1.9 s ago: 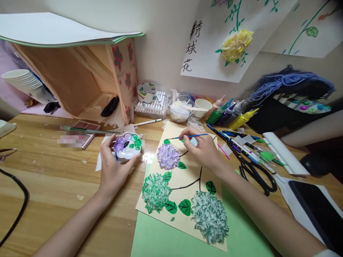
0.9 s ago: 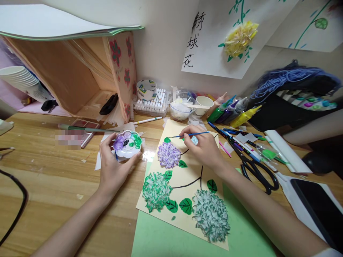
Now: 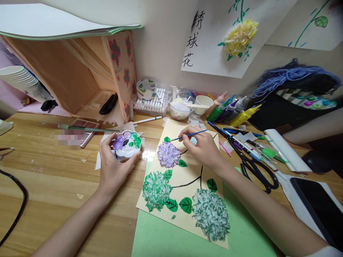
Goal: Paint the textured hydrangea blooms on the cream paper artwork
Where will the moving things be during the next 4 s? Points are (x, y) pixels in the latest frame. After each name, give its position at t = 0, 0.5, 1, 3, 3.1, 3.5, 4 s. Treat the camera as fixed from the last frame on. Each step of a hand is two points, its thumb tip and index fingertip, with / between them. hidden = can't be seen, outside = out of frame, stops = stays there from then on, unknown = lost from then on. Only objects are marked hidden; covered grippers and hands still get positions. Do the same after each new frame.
thin blue paintbrush: (189, 135) (189, 132) (188, 133) (181, 119) (181, 118) (184, 119) (181, 122)
right hand: (184, 136)/(181, 140) (186, 130)/(182, 136) (184, 131)/(180, 138) (176, 120)/(178, 130) (176, 120)/(178, 130) (179, 119)/(177, 128) (177, 122)/(174, 129)

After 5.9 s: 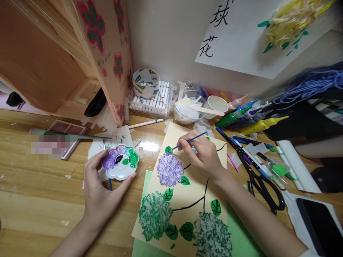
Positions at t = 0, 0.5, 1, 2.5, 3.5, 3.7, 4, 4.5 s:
white flower-shaped paint palette: (121, 162) (121, 162) (121, 162) (184, 192) (83, 181) (85, 179) stops
left hand: (132, 172)/(105, 148) (131, 172)/(105, 148) (133, 172)/(106, 148) (207, 229)/(184, 189) (99, 196)/(60, 182) (111, 242)/(110, 217) outside/(132, 232) (134, 255)/(132, 237)
right hand: (182, 141)/(178, 150) (188, 136)/(183, 145) (187, 136)/(183, 145) unknown

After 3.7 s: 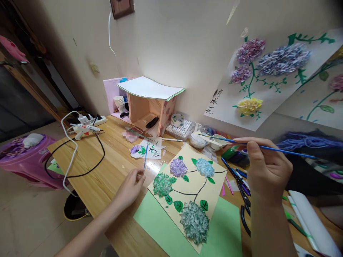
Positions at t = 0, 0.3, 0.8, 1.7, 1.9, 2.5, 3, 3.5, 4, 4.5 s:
thin blue paintbrush: (253, 145) (259, 147) (264, 149) (209, 157) (193, 152) (151, 144) (152, 144) (173, 144) (153, 146) (153, 145)
cream paper hydrangea artwork: (187, 191) (188, 190) (188, 189) (162, 187) (162, 188) (166, 192) stops
left hand: (145, 174)/(144, 170) (150, 186)/(150, 185) (152, 184)/(151, 182) (133, 164)/(133, 165) (133, 165)/(134, 165) (130, 165)/(136, 166) (130, 165)/(135, 166) (132, 164)/(135, 164) stops
right hand: (250, 141)/(238, 141) (255, 144)/(241, 144) (260, 145)/(246, 146) (209, 153)/(208, 158) (194, 148)/(192, 153) (150, 142)/(150, 145) (151, 142)/(151, 145) (174, 140)/(172, 143) (152, 144)/(149, 146) (154, 142)/(151, 145)

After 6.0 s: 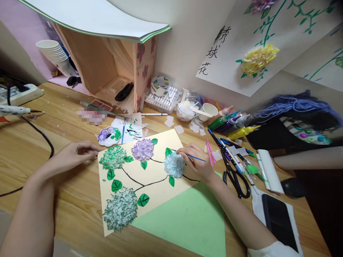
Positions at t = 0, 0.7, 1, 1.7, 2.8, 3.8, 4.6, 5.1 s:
thin blue paintbrush: (189, 156) (188, 155) (187, 154) (189, 152) (193, 149) (188, 153) (190, 149) (191, 148)
right hand: (182, 154)/(175, 155) (181, 153)/(175, 155) (181, 154)/(176, 156) (184, 151)/(180, 155) (188, 148)/(180, 151) (182, 152)/(176, 154) (185, 149)/(178, 154) (186, 147)/(180, 152)

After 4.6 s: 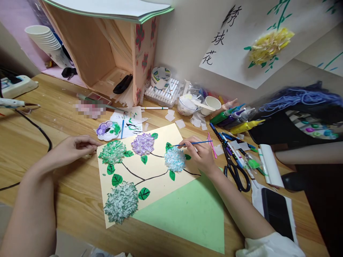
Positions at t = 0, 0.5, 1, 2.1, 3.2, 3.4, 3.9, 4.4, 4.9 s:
thin blue paintbrush: (192, 143) (193, 142) (193, 143) (190, 137) (108, 122) (108, 122) (203, 129) (236, 178) (241, 182)
left hand: (100, 149)/(100, 147) (100, 149)/(100, 147) (100, 150)/(100, 147) (100, 138)/(89, 124) (107, 144)/(102, 128) (107, 145)/(101, 128) (70, 123)/(81, 128) (87, 133)/(96, 139) (100, 150)/(101, 152)
right hand: (186, 143)/(178, 149) (188, 141)/(181, 147) (188, 143)/(182, 147) (189, 137)/(180, 137) (101, 124)/(105, 130) (101, 124)/(105, 129) (208, 122)/(196, 128) (227, 173)/(221, 170) (234, 176)/(227, 173)

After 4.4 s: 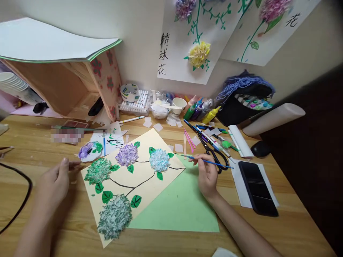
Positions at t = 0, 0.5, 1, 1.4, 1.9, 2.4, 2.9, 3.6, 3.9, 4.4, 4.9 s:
thin blue paintbrush: (206, 161) (211, 163) (235, 160) (287, 159) (209, 132) (179, 126) (178, 128) stops
cream paper hydrangea artwork: (131, 179) (134, 181) (138, 183) (144, 168) (159, 173) (167, 175) stops
left hand: (68, 160)/(79, 164) (84, 172)/(87, 176) (82, 189)/(90, 188) (88, 226)/(97, 207) (132, 229)/(141, 217) unknown
right hand: (200, 159)/(195, 159) (204, 160)/(201, 159) (230, 156)/(222, 153) (281, 154)/(266, 149) (204, 130)/(194, 132) (178, 126)/(174, 127) (176, 128)/(172, 129) stops

